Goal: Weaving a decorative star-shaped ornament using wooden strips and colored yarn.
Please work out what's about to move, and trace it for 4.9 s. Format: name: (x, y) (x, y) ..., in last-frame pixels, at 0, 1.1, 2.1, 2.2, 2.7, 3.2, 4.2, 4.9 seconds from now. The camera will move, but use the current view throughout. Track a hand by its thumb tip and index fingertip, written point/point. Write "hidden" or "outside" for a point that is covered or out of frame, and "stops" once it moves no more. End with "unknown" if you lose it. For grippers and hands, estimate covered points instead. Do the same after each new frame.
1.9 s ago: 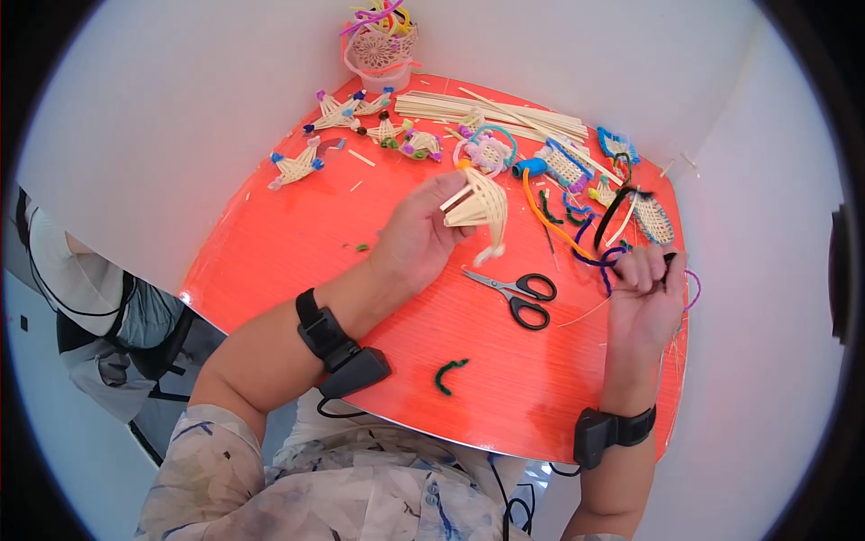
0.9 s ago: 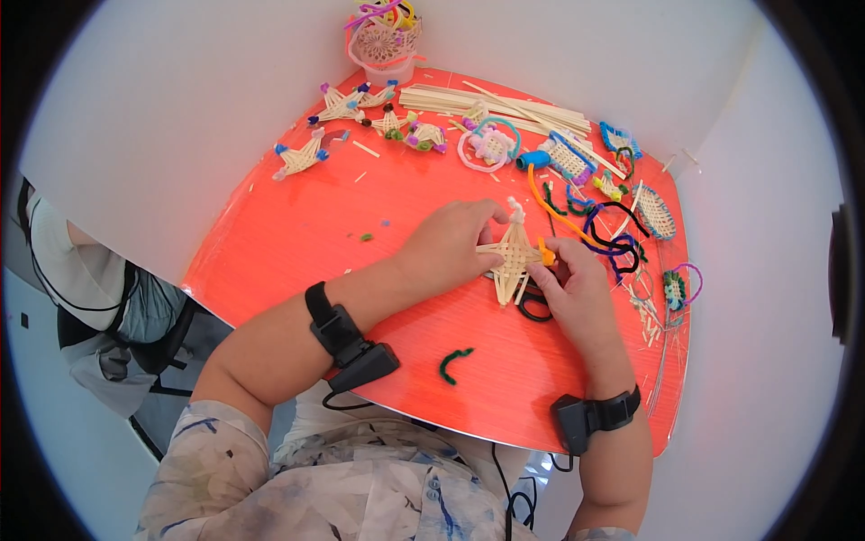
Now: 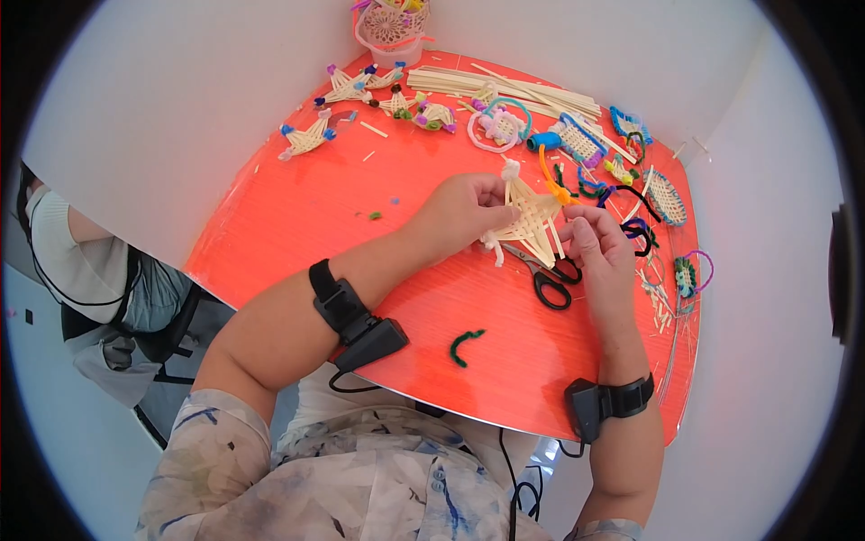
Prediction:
woven wooden star with orange and white tips: (528, 216) (551, 230) (507, 213) (505, 210) (506, 212) (506, 209) (520, 204) (550, 234)
orange pipe cleaner: (546, 168) (546, 168) (546, 168) (546, 168) (629, 176) (622, 185) (616, 171) (616, 171)
black pipe cleaner: (630, 193) (630, 193) (630, 193) (621, 191) (616, 185) (629, 157) (617, 155) (617, 155)
purple pipe cleaner: (638, 234) (638, 234) (622, 232) (619, 224) (661, 190) (646, 191) (643, 181) (643, 181)
thin pale thread: (603, 286) (603, 286) (603, 286) (603, 286) (603, 286) (608, 281) (576, 233) hidden
left hand: (517, 214)/(518, 207) (541, 270)/(551, 200) (515, 191)/(532, 202) (513, 189)/(530, 199) (516, 193)/(531, 199) (517, 205)/(531, 198) (534, 228)/(539, 183) (540, 253)/(547, 178)
right hand: (574, 222)/(568, 211) (582, 224)/(576, 215) (638, 240)/(640, 240) (624, 250)/(627, 253) (662, 218)/(654, 224) (646, 226)/(650, 226) (595, 216)/(587, 213) (579, 225)/(567, 230)

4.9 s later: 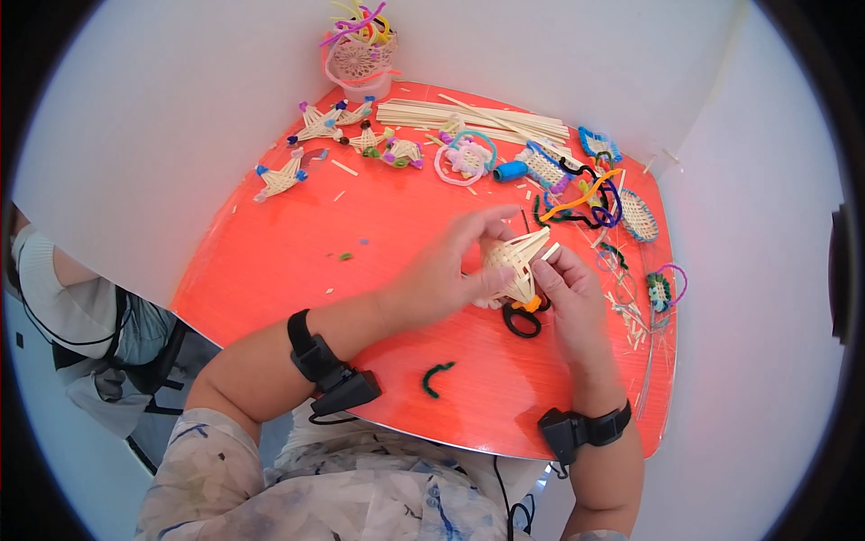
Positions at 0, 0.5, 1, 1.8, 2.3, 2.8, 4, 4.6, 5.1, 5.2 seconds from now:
woven wooden star with orange and white tips: (515, 266) (498, 295) (498, 301) (497, 270) (499, 266) (499, 272) (500, 286) stops
left hand: (505, 286)/(511, 211) (488, 275)/(484, 260) (502, 283)/(493, 276) (498, 254)/(496, 256) (504, 256)/(491, 260) (502, 252)/(492, 258) (504, 270)/(501, 267) (497, 268)/(495, 270) (498, 270)/(494, 268) (503, 273)/(501, 269)
right hand: (543, 256)/(532, 261) (521, 283)/(514, 290) (524, 277)/(524, 280) (540, 268)/(552, 255) (525, 278)/(541, 261) (527, 276)/(538, 267) (524, 274)/(531, 261) (516, 287)/(518, 276) (551, 263)/(552, 257) (551, 259)/(550, 255)

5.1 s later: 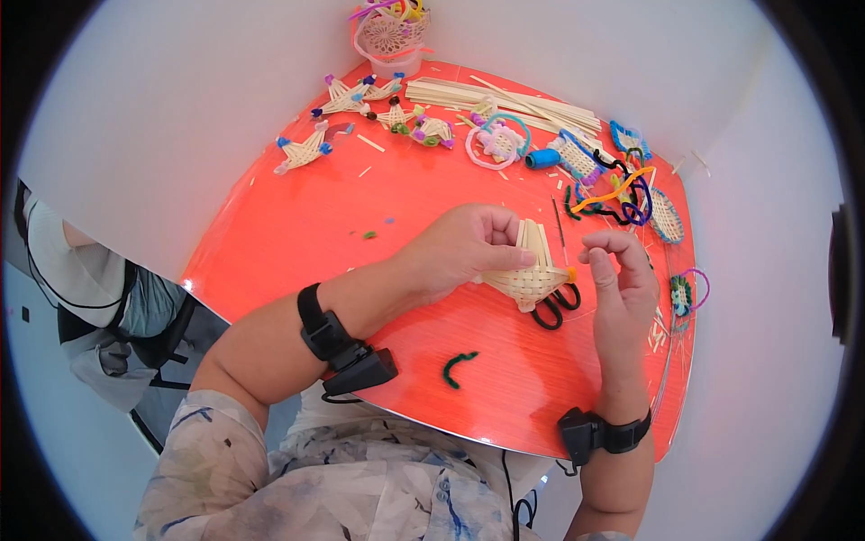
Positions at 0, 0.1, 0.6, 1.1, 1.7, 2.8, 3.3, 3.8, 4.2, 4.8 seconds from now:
woven wooden star with orange and white tips: (528, 277) (528, 281) (533, 290) (536, 293) (538, 296) (541, 293) (537, 300) (527, 275) (532, 283) (538, 282)
left hand: (528, 259)/(524, 257) (534, 263)/(532, 258) (534, 277)/(531, 277) (541, 268)/(539, 271) (544, 265)/(536, 267) (543, 264)/(535, 263) (542, 276)/(536, 270) (540, 251)/(535, 247) (541, 262)/(542, 254) (545, 263)/(536, 261)
right hand: (583, 256)/(585, 250) (584, 252)/(582, 248) (559, 265)/(556, 267) (559, 265)/(556, 267) (565, 261)/(560, 262) (565, 264)/(559, 262) (558, 268)/(571, 257) (548, 270)/(548, 267) (549, 276)/(554, 282) (572, 257)/(568, 256)

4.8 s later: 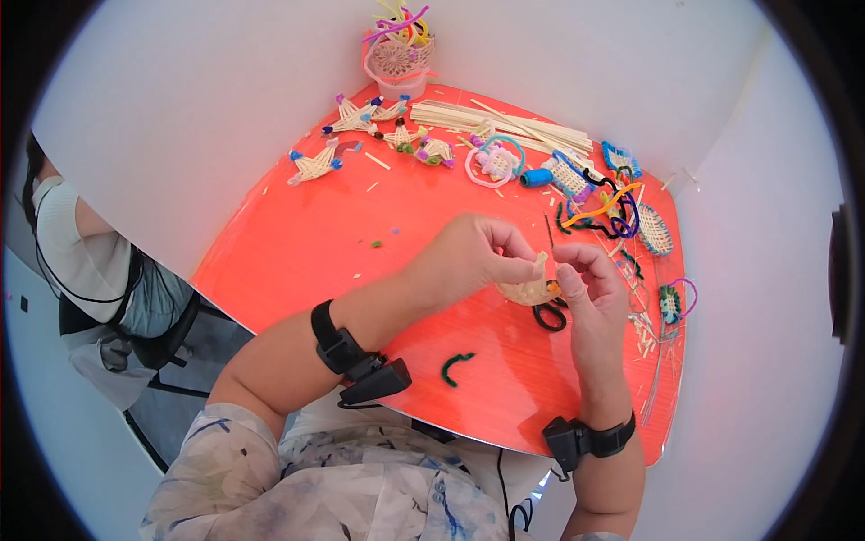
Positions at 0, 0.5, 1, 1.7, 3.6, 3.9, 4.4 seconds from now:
woven wooden star with orange and white tips: (530, 287) (540, 301) (533, 304) (532, 312) (514, 241) (515, 251) (509, 245)
left hand: (536, 269)/(528, 268) (545, 293)/(541, 286) (543, 283)/(544, 280) (543, 288)/(544, 287) (496, 207)/(504, 211) (504, 217)/(510, 222) (498, 215)/(505, 220)
right hand: (561, 263)/(558, 264) (559, 275)/(562, 280) (574, 257)/(560, 252) (555, 272)/(557, 277) (581, 254)/(573, 254) (578, 252)/(572, 253) (594, 255)/(588, 253)

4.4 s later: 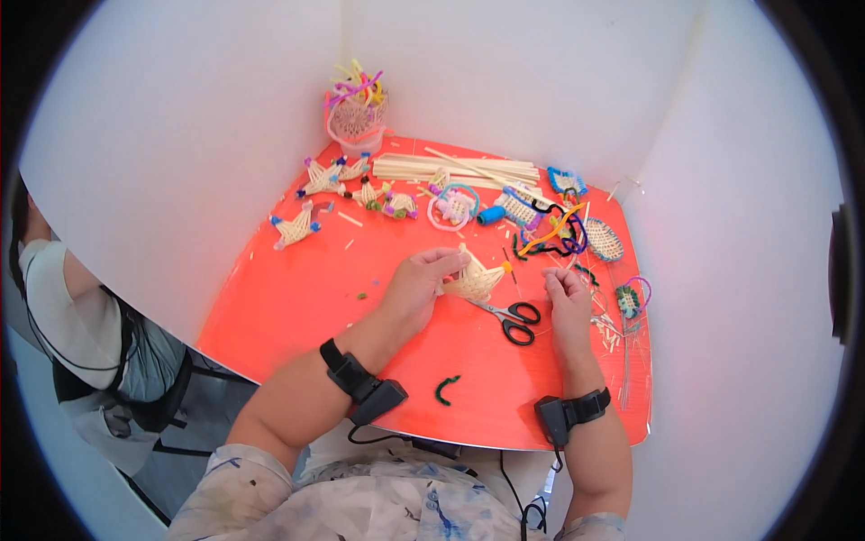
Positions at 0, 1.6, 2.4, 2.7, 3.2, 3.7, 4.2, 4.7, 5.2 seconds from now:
woven wooden star with orange and white tips: (474, 280) (484, 298) (485, 300) (488, 299) (489, 298) (488, 301) (488, 309) (490, 314) (488, 317)
orange pipe cleaner: (553, 234) (537, 227) (538, 221) (540, 217) (548, 223) (564, 223) (512, 241) (473, 279) (473, 280)
left hand: (461, 257)/(468, 260) (474, 273)/(479, 276) (480, 277)/(484, 279) (482, 277)/(486, 279) (483, 277)/(487, 277) (484, 278)/(488, 281) (488, 280)/(490, 285) (493, 287)/(494, 288) (493, 292)/(493, 294)
right hand: (550, 274)/(545, 273) (544, 219)/(554, 226) (535, 220)/(541, 225) (536, 223)/(549, 222) (549, 225)/(552, 234) (565, 236)/(569, 240) (533, 252)/(529, 251) (510, 282)/(503, 276) (517, 289)/(503, 281)

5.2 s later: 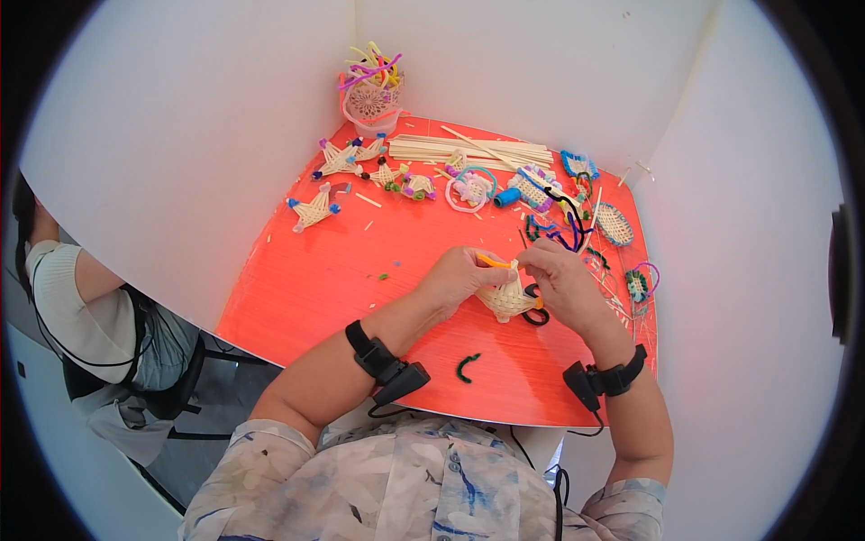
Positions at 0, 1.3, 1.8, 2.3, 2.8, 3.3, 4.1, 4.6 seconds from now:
orange pipe cleaner: (495, 262) (530, 263) (523, 278) (525, 272) (527, 274) (540, 273) (527, 270) (595, 260)
right hand: (535, 271)/(522, 263) (549, 267)/(550, 264) (542, 290)/(542, 284) (542, 277)/(539, 272) (536, 270)/(536, 272) (525, 269)/(531, 272) (530, 276)/(529, 265) (531, 287)/(527, 279)

